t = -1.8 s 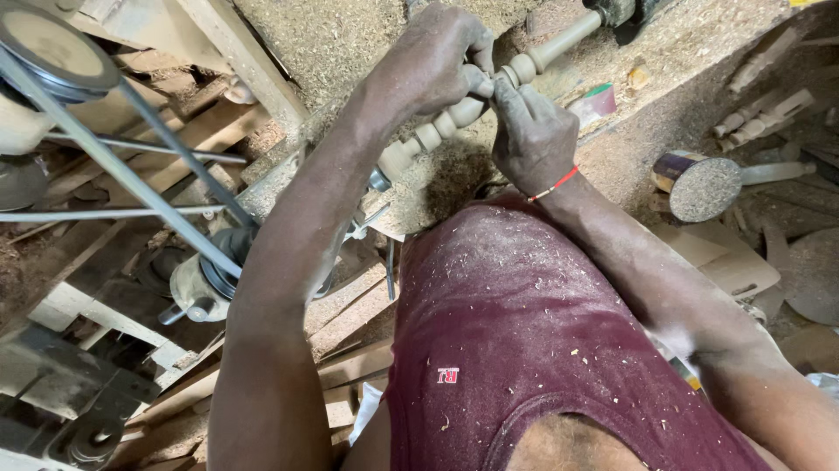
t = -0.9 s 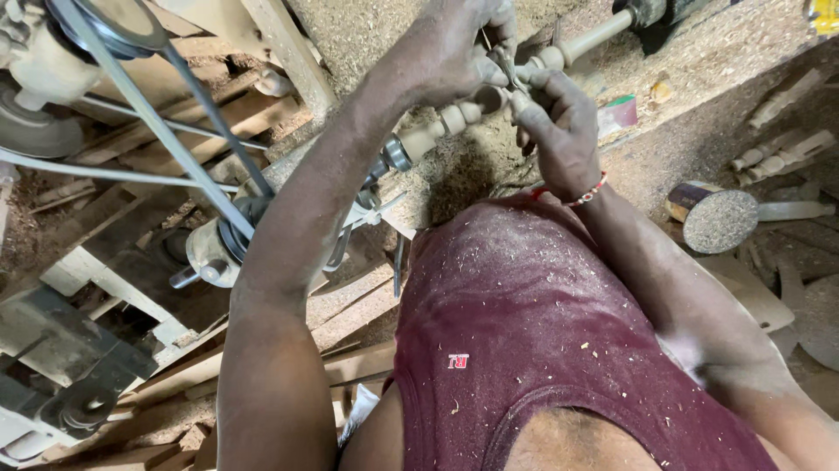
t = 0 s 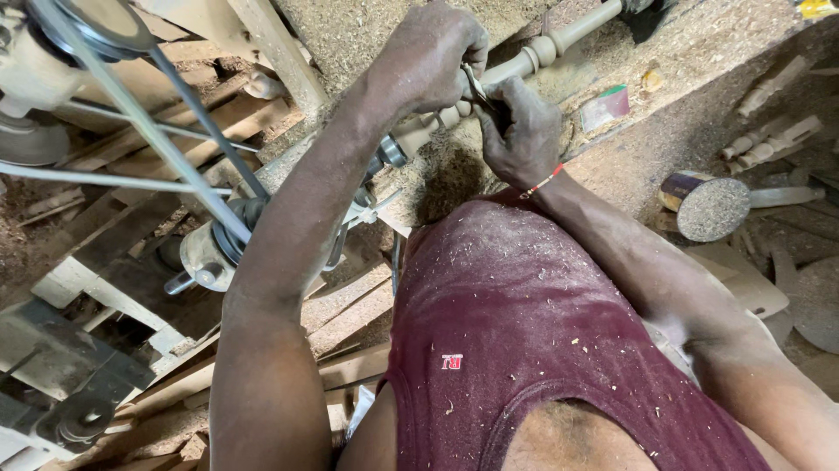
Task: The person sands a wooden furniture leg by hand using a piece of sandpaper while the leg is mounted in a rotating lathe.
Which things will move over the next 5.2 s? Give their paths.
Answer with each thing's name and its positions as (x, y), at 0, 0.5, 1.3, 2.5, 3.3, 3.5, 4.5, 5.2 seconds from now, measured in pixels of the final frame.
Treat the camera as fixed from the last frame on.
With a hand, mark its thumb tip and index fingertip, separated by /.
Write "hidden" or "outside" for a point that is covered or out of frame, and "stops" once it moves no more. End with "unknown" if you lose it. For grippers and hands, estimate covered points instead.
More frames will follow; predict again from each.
folded sandpaper piece: (476, 89) (478, 81) (469, 68) (464, 67) (500, 37) (476, 26) (489, 93) (441, 67)
left hand: (452, 68)/(463, 76) (452, 69)/(484, 65) (476, 75)/(476, 68) (456, 57)/(465, 60) (485, 33)/(500, 27) (454, 15)/(474, 13) (484, 88)/(475, 77) (430, 63)/(425, 63)
right hand: (475, 100)/(493, 100) (492, 95)/(492, 92) (483, 94)/(483, 97) (474, 104)/(485, 86) (516, 55)/(522, 65) (491, 49)/(497, 47) (526, 137)/(503, 85) (475, 99)/(455, 72)

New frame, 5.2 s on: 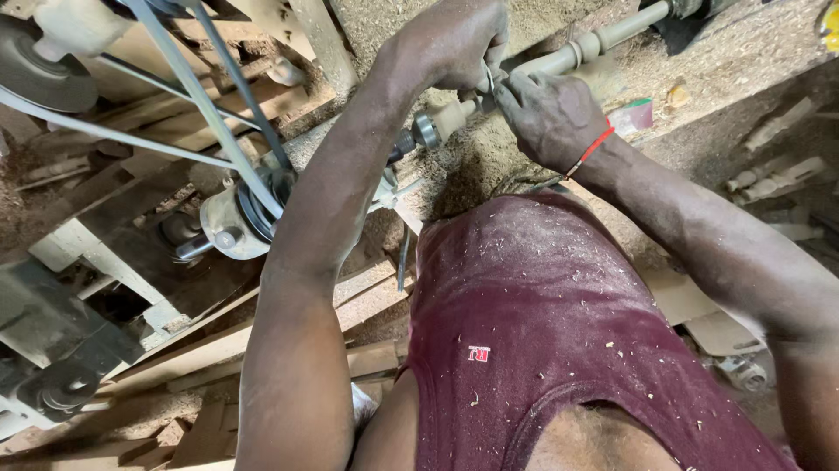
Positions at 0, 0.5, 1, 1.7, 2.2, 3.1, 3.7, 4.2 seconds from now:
folded sandpaper piece: (489, 79) (507, 60) (499, 62) (492, 59) (502, 60) (488, 72) (484, 87) (479, 87)
left hand: (476, 73)/(473, 72) (500, 59)/(490, 43) (487, 63)/(492, 50) (491, 70)/(491, 52) (497, 60)/(491, 52) (486, 82)/(484, 59) (469, 78)/(474, 74) (467, 77)/(470, 76)
right hand: (519, 112)/(503, 84) (506, 76)/(514, 69) (496, 81)/(504, 80) (501, 75)/(500, 73) (518, 75)/(507, 78) (496, 89)/(502, 93) (498, 110)/(489, 91) (506, 115)/(490, 80)

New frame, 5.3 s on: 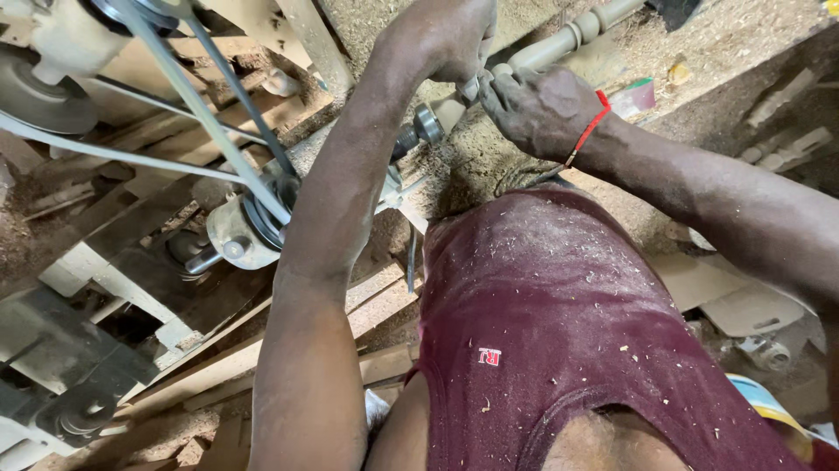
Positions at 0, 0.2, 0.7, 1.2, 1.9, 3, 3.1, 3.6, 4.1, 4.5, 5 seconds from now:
folded sandpaper piece: (478, 79) (476, 79) (515, 36) (577, 96) (644, 105) (650, 97) stops
left hand: (472, 71)/(461, 65) (476, 78)/(458, 65) (502, 40)/(499, 21) (486, 72)/(480, 39) (478, 93)/(495, 53) (470, 98)/(474, 81) (475, 105)/(480, 82) (474, 118)/(470, 92) (535, 88)/(523, 28) (534, 88)/(527, 17) (546, 77)/(538, 11)
right hand: (512, 106)/(489, 79) (509, 107)/(484, 82) (534, 49)/(531, 59) (584, 120)/(584, 124) (627, 126)/(625, 121) (658, 122)/(668, 130) (664, 122)/(669, 130) (726, 112)/(726, 118) unknown

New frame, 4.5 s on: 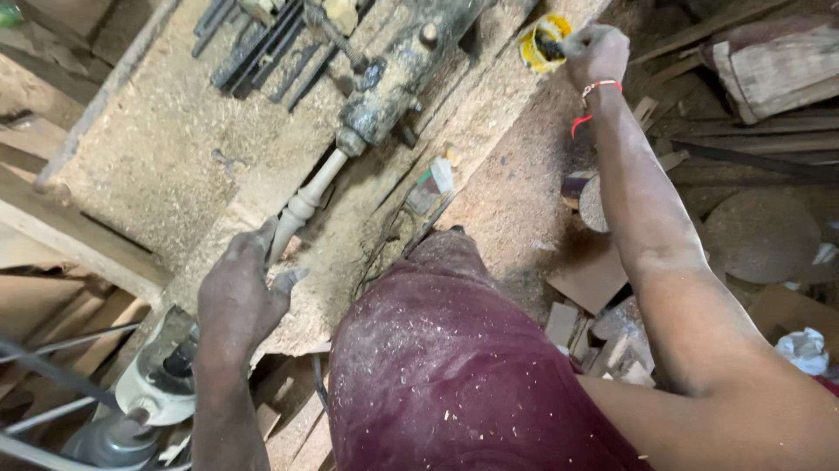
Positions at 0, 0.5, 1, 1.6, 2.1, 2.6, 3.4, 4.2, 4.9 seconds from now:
yellow wax lump: (452, 157) (452, 157) (452, 157) (452, 157) (452, 157) (357, 213) (343, 188) (323, 213) (318, 231)
left hand: (302, 276)/(265, 224) (307, 263)/(272, 214) (302, 275)/(264, 240) (319, 271)/(274, 244) (295, 277)/(260, 253) (356, 245)/(351, 217) (347, 199)/(353, 183) (333, 228)/(339, 210) (330, 246)/(326, 222)
right hand: (576, 36)/(579, 32) (569, 55)/(586, 34) (549, 35)/(552, 35) (486, 144)/(484, 133) (445, 154)/(456, 140) (370, 215)/(353, 198) (350, 203)/(335, 194) (337, 229)/(318, 215) (326, 246)/(309, 235)

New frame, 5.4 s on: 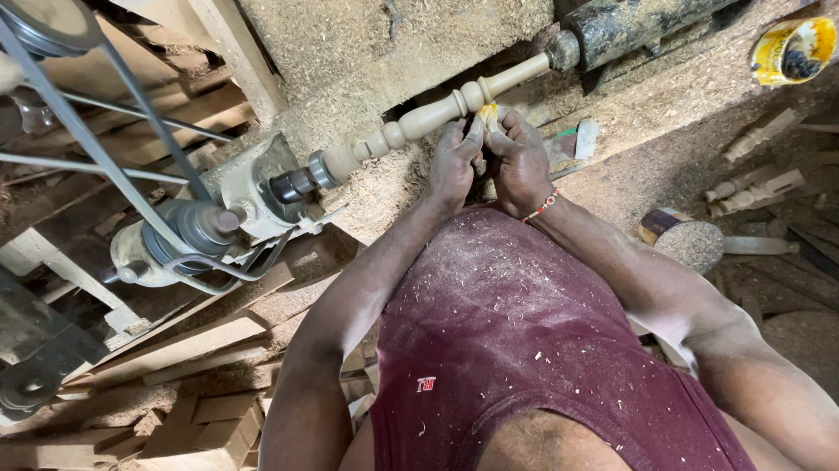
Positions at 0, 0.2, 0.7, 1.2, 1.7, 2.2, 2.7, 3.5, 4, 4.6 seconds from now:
yellow wax lump: (489, 114) (482, 117) (478, 120) (465, 122) (470, 117) (443, 126) (421, 132) (402, 142) (412, 146) (591, 126)
left hand: (479, 139)/(473, 122) (476, 138)/(478, 124) (472, 140)/(461, 121) (461, 138)/(458, 113) (466, 128)/(477, 118) (439, 141)/(441, 121) (414, 145)/(422, 128) (399, 157)/(401, 136) (408, 160)/(408, 138) (471, 179)/(467, 151)
right hand: (491, 134)/(482, 112) (485, 138)/(477, 118) (480, 140)/(472, 117) (471, 143)/(460, 125) (472, 134)/(463, 123) (450, 144)/(438, 133) (429, 148)/(416, 137) (416, 156)/(402, 149) (424, 160)/(408, 152) (582, 135)/(589, 126)

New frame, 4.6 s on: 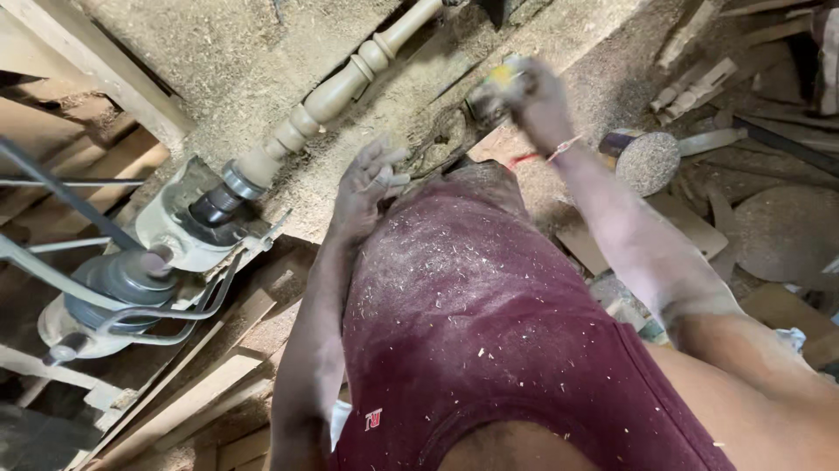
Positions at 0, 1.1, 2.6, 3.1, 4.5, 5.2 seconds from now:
yellow wax lump: (503, 77) hidden (542, 23) stops
twisted brown rag: (440, 139) (410, 160) (362, 70) (424, 51) (409, 62) (412, 71)
left hand: (389, 168)/(382, 138) (381, 177)/(386, 183) (408, 61)/(448, 63) outside outside outside
right hand: (496, 89)/(502, 77) (437, 123)/(446, 125) (425, 141)/(425, 116) (432, 35)/(444, 79) (418, 38)/(433, 75) (421, 34)/(426, 70)

